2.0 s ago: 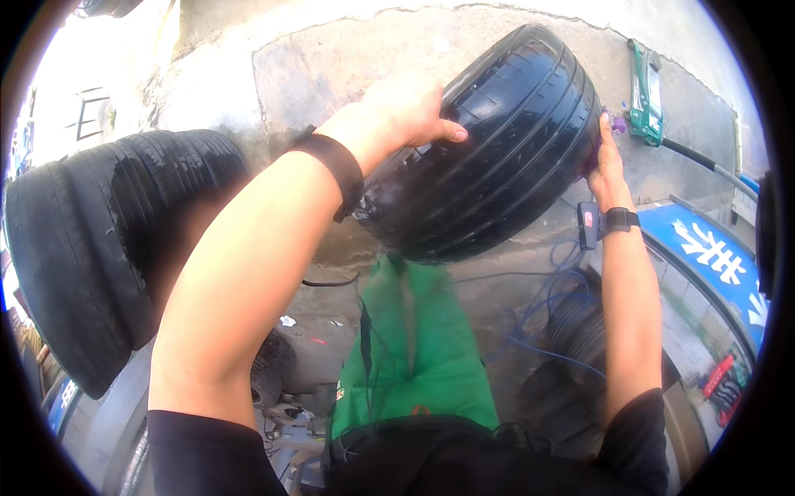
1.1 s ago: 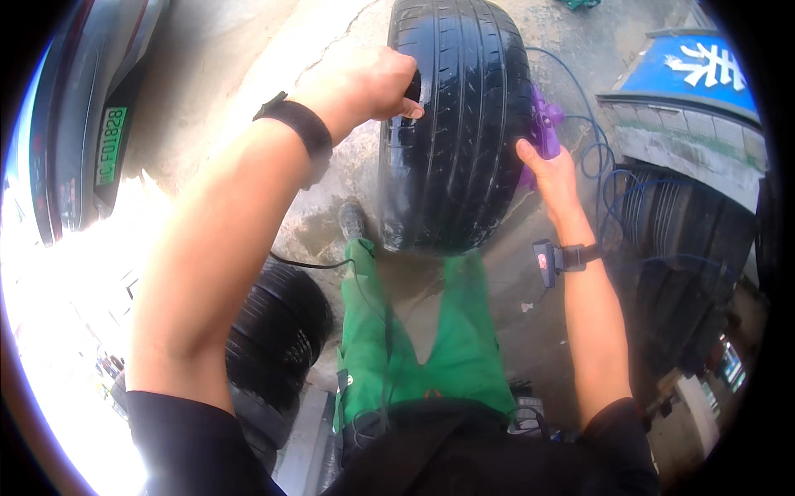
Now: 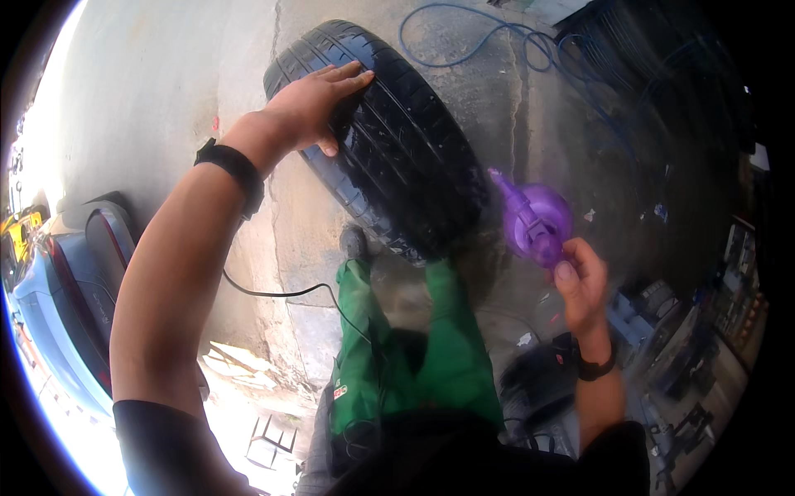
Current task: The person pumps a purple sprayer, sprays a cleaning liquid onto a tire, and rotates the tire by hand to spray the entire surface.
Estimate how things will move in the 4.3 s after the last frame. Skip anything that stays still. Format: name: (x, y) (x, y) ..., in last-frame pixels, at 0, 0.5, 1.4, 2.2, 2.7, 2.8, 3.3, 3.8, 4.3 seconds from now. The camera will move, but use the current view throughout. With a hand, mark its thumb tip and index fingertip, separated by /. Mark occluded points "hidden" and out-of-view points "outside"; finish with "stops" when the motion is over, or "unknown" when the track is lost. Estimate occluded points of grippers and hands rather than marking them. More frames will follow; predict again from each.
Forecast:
black tire on alloy wheel: (383, 143) (389, 150) (402, 161) (401, 163) (400, 165) (400, 164) stops
purple pump sprayer: (535, 221) (433, 337) (474, 332) (499, 344) (461, 356) (453, 356) (460, 360) (434, 342) (470, 354)
right hand: (561, 260)/(555, 259) (464, 369)/(454, 363) (494, 365)/(484, 360) (522, 368)/(508, 366) (464, 385)/(463, 380) (456, 390)/(455, 382) (458, 373)/(459, 375) (436, 385)/(442, 372) (462, 358)/(470, 353)

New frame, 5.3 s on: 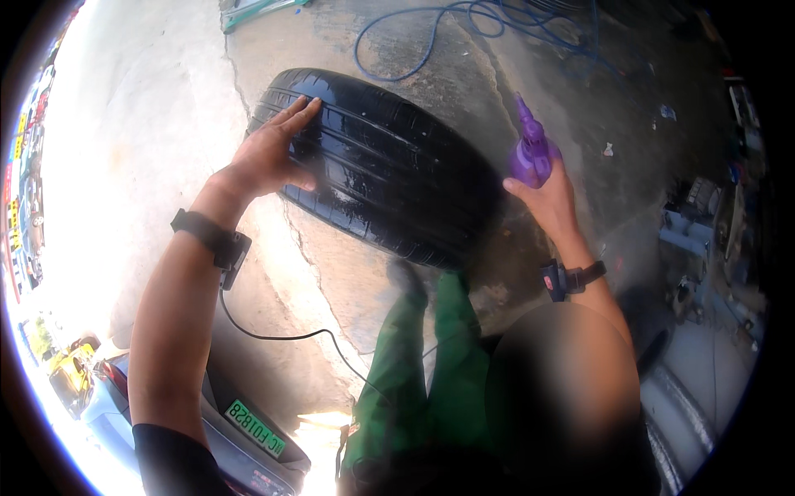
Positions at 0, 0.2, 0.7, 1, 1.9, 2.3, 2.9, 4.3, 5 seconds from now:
black tire on alloy wheel: (379, 167) (372, 164) (363, 164) (359, 154) (342, 80) (328, 57) (300, 52) (281, 21) (274, 24)
purple pump sprayer: (533, 155) (496, 131) (486, 144) (484, 157) (447, 59) (429, 73) (384, 48) outside (367, 35)
left hand: (300, 183)/(317, 99) (303, 180)/(319, 98) (296, 176)/(315, 98) (294, 146)/(335, 69) (294, 121)/(323, 37) (268, 46)/outside (242, 42)/outside (255, 37)/outside outside
right hand: (507, 179)/(538, 152) (483, 167)/(510, 128) (469, 178)/(491, 144) (461, 187)/(482, 160) (410, 73)/(439, 80) (391, 79)/(430, 82) (347, 56)/(383, 60) (300, 2)/(357, 13) (330, 41)/(371, 46)

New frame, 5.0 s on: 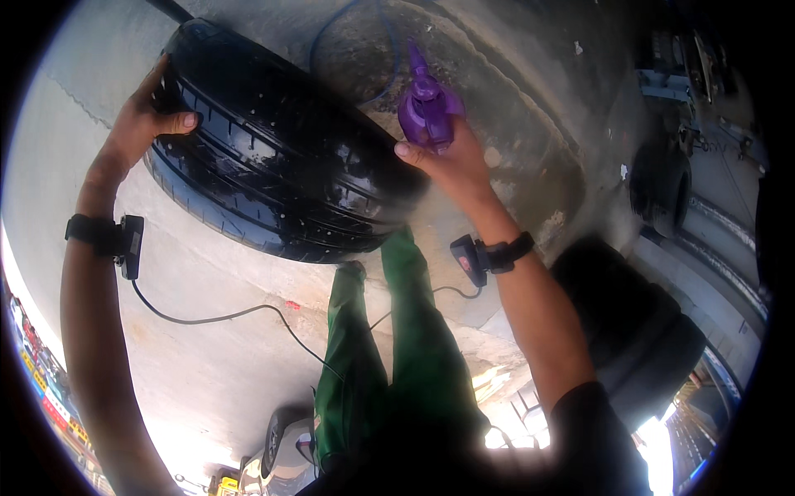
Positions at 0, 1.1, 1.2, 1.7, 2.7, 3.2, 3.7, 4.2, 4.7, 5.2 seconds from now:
black tire on alloy wheel: (283, 149) (278, 143) (280, 145) (281, 147) (273, 147) (265, 128) (271, 124) (294, 120) (330, 105) (361, 113)
purple pump sprayer: (427, 109) (398, 95) (395, 96) (394, 101) (393, 94) (408, 127) (421, 135) (418, 179) (400, 218) (423, 193)
left hand: (198, 119)/(175, 56) (150, 68)/(144, 36) (148, 68)/(144, 35) (140, 65)/(138, 34) (154, 78)/(152, 35) (188, 120)/(169, 47) (227, 108)/(201, 22) (270, 115)/(270, 7) (323, 118)/(298, 22) (320, 191)/(283, 75)
right hand: (399, 143)/(424, 114) (350, 138)/(390, 123) (348, 137)/(395, 142) (353, 127)/(374, 91) (343, 139)/(388, 121) (372, 189)/(411, 147) (404, 187)/(428, 141) (393, 237)/(416, 200) (367, 263)/(380, 231) (410, 203)/(406, 204)

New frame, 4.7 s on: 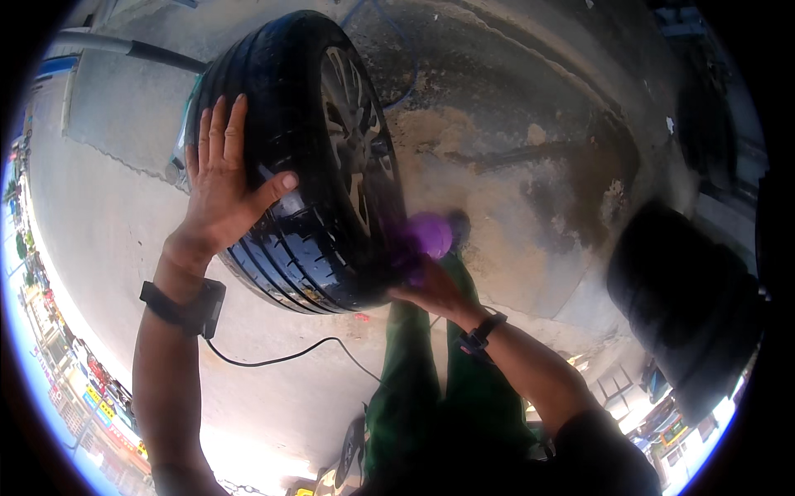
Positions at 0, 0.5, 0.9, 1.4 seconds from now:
black tire on alloy wheel: (298, 164) (334, 159) (331, 160) (332, 172)
purple pump sprayer: (422, 239) (447, 206) (446, 190) (447, 174)
left hand: (295, 178)/(240, 95) (306, 251)/(240, 156) (309, 277)/(235, 186) (269, 259)/(214, 180)
right hand: (392, 292)/(406, 254) (431, 221)/(433, 220) (412, 199)/(418, 199) (432, 189)/(431, 183)

